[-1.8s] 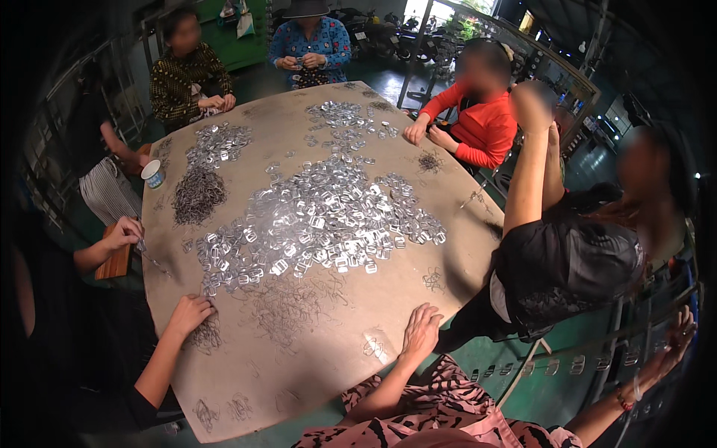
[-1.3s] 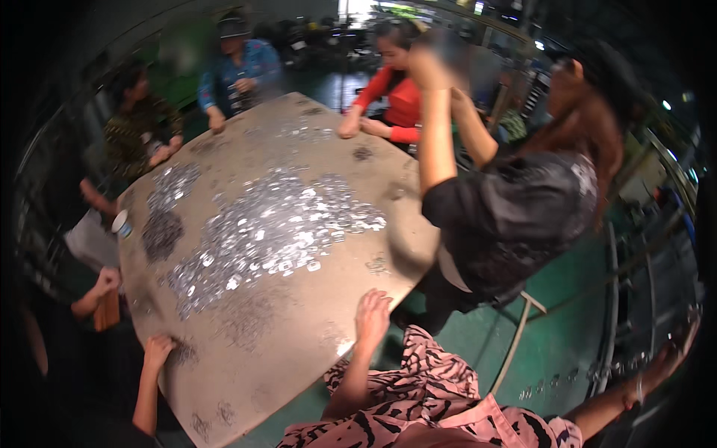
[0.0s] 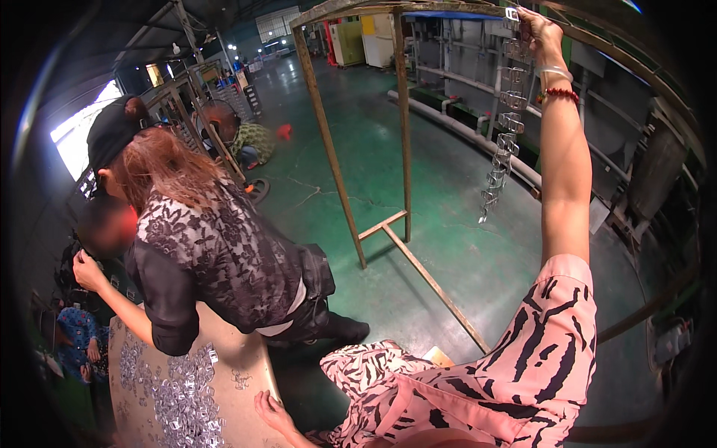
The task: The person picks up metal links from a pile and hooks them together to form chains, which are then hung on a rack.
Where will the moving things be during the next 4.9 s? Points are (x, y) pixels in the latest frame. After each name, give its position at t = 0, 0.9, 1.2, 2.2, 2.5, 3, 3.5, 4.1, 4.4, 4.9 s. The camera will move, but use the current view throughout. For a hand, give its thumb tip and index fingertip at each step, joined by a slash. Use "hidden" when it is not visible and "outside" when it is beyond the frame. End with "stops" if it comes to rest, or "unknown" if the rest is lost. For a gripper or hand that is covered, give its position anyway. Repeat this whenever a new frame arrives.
short chain of metal links: hidden hidden hidden hidden (208, 396) (232, 413) (242, 444) (245, 446) (251, 446) outside
left hand: (270, 398)/(268, 393) (276, 393)/(271, 394) outside outside outside outside outside outside/(240, 447) outside outside

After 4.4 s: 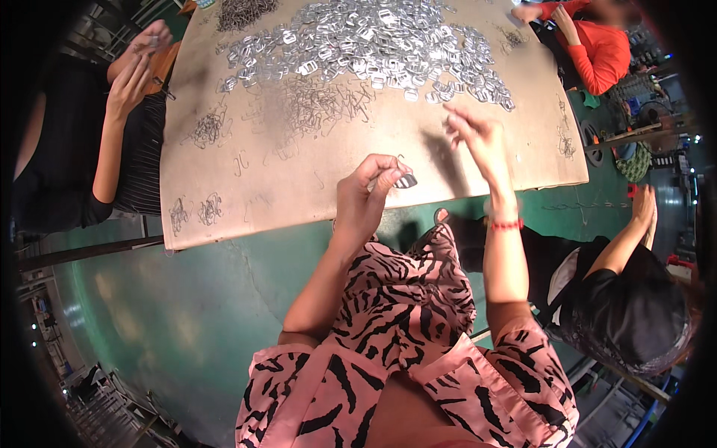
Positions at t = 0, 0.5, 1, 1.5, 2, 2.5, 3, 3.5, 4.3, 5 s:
short chain of metal links: (406, 179) (401, 189) (434, 197) (446, 215) (458, 211) (432, 204) (425, 209) (445, 217) (442, 211) (464, 217)
silver metal link: hidden (432, 111) (439, 176) (453, 202) (459, 206) (432, 204) hidden hidden hidden hidden
silver metal link: hidden hidden hidden hidden hidden (462, 105) (449, 102) (461, 196) (455, 208) (473, 224)
left hand: (396, 171)/(397, 169) (395, 181)/(398, 178) (430, 200)/(427, 189) (328, 131)/(324, 129) (450, 213)/(452, 207) (426, 197)/(428, 193) (419, 206)/(419, 202) (444, 210)/(438, 201) (316, 117)/(315, 113) (455, 228)/(457, 218)
right hand: (450, 122)/(445, 105) (435, 119)/(431, 110) (452, 182)/(455, 171) (466, 204)/(467, 195) (458, 213)/(460, 202) (459, 170)/(461, 154) (455, 105)/(454, 98) (465, 202)/(468, 188) (460, 214)/(460, 204) (465, 224)/(468, 216)

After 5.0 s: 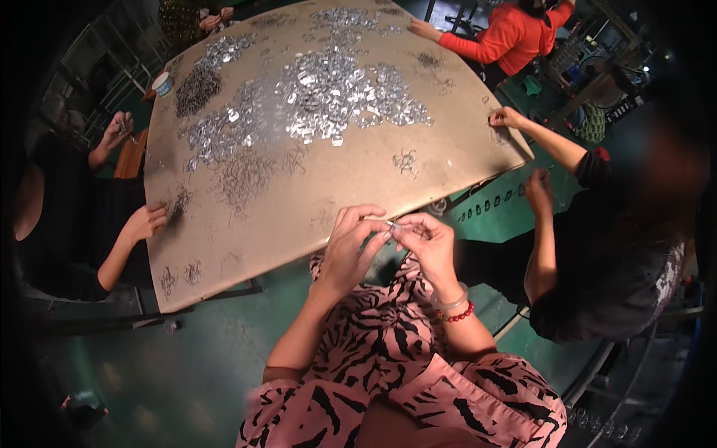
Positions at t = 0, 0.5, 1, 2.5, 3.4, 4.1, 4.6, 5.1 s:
short chain of metal links: (392, 225) (383, 229) (371, 246) (380, 220) (376, 242) (384, 229) (363, 234) (368, 244)
left hand: (384, 236)/(383, 227) (372, 228)/(375, 223) (368, 242)/(369, 238) (282, 172)/(283, 168) (336, 208)/(338, 203) (378, 225)/(375, 220) (360, 229)/(362, 225) (363, 240)/(365, 238)
right hand: (398, 231)/(399, 223) (399, 189)/(395, 184) (371, 129)/(374, 124) (396, 216)/(393, 208) (389, 237)/(384, 229) (388, 233)/(387, 224) (376, 110)/(388, 96) (333, 163)/(333, 144)

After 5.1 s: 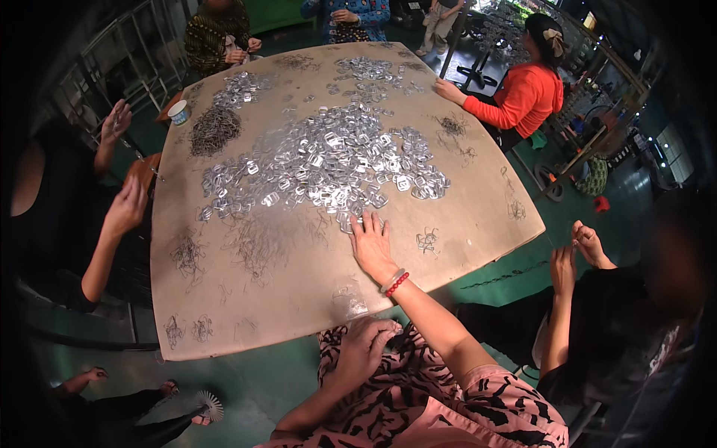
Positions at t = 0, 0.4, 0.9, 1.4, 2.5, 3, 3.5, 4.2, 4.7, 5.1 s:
short chain of metal links: (394, 334) (402, 341) (406, 341) (412, 343) (415, 332) (417, 322) (406, 321) (407, 324) (428, 316) (428, 307)
silver metal link: hidden (364, 219) (374, 244) (378, 251) (394, 288) (415, 309) (414, 310) (414, 312) hidden hidden
left hand: (390, 330)/(392, 328) (396, 339)/(397, 335) (404, 341)/(405, 337) (406, 340)/(406, 337) (412, 333)/(410, 328) (413, 327)/(411, 322) (410, 329)/(402, 308) (310, 250)/(309, 242) (421, 325)/(418, 319) (417, 315)/(415, 311)
right hand: (353, 235)/(355, 215) (372, 224)/(367, 223) (384, 246)/(376, 236) (374, 257)/(369, 241) (403, 292)/(404, 285) (425, 317)/(425, 305) (429, 314)/(431, 307) (426, 314)/(429, 307) (427, 316)/(429, 308) (436, 289)/(433, 280)

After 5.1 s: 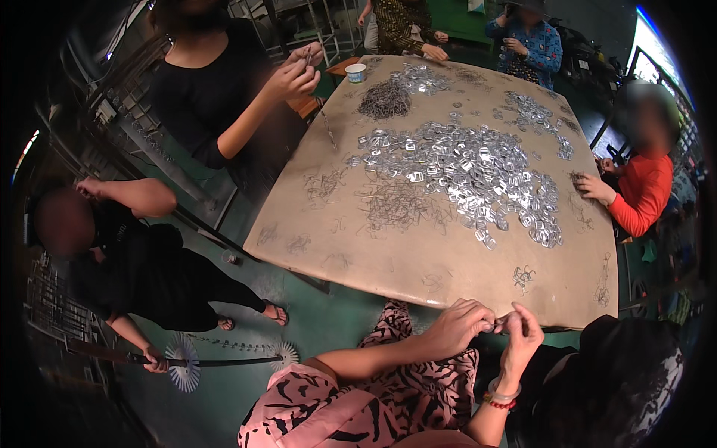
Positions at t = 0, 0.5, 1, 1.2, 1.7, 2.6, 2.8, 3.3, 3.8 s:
short chain of metal links: (497, 325) (485, 322) (471, 319) (479, 310) (498, 286) (455, 314) (423, 305) (302, 341) (297, 326)
silver metal link: hidden hidden (479, 241) (484, 249) (502, 277) (506, 282) (482, 251) (330, 280) (270, 284)
left hand: (486, 323)/(486, 320) (474, 331)/(477, 326) (465, 313)/(467, 312) (466, 317)/(467, 313) (484, 308)/(483, 301) (377, 295)/(400, 283) (385, 305)/(412, 281) (338, 315)/(338, 305) (314, 289)/(317, 279)
right hand: (511, 315)/(513, 305) (462, 242)/(470, 223) (487, 242)/(485, 235) (467, 238)/(474, 235) (508, 282)/(513, 271) (515, 288)/(523, 271) (495, 266)/(495, 242) (347, 288)/(341, 269) (288, 289)/(280, 269)

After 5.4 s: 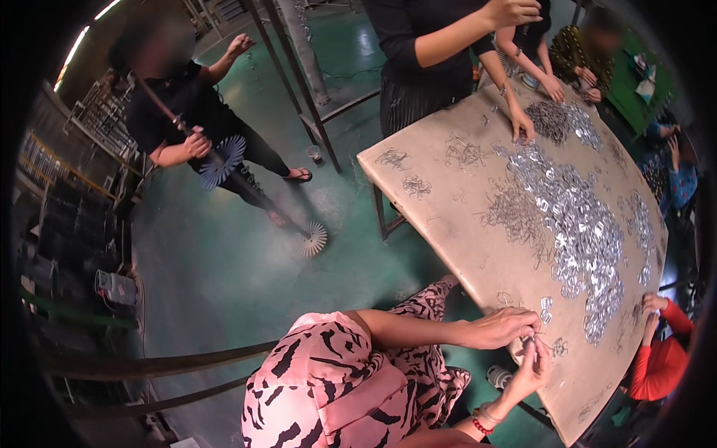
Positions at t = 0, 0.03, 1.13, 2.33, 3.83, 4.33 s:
short chain of metal links: (530, 336) (536, 332) (502, 364) (518, 361) (502, 378) (504, 384)
silver metal link: hidden hidden (511, 361) (525, 362) (508, 377) hidden
left hand: (531, 332)/(532, 327) (531, 330)/(532, 325) (499, 360)/(502, 356) (522, 261)/(533, 261) (525, 234)/(521, 229) (506, 380)/(509, 375)
right hand: (530, 344)/(535, 337) (537, 340)/(542, 333) (514, 367)/(522, 362) (523, 370)/(533, 367) (506, 388)/(516, 385) (501, 382)/(508, 383)

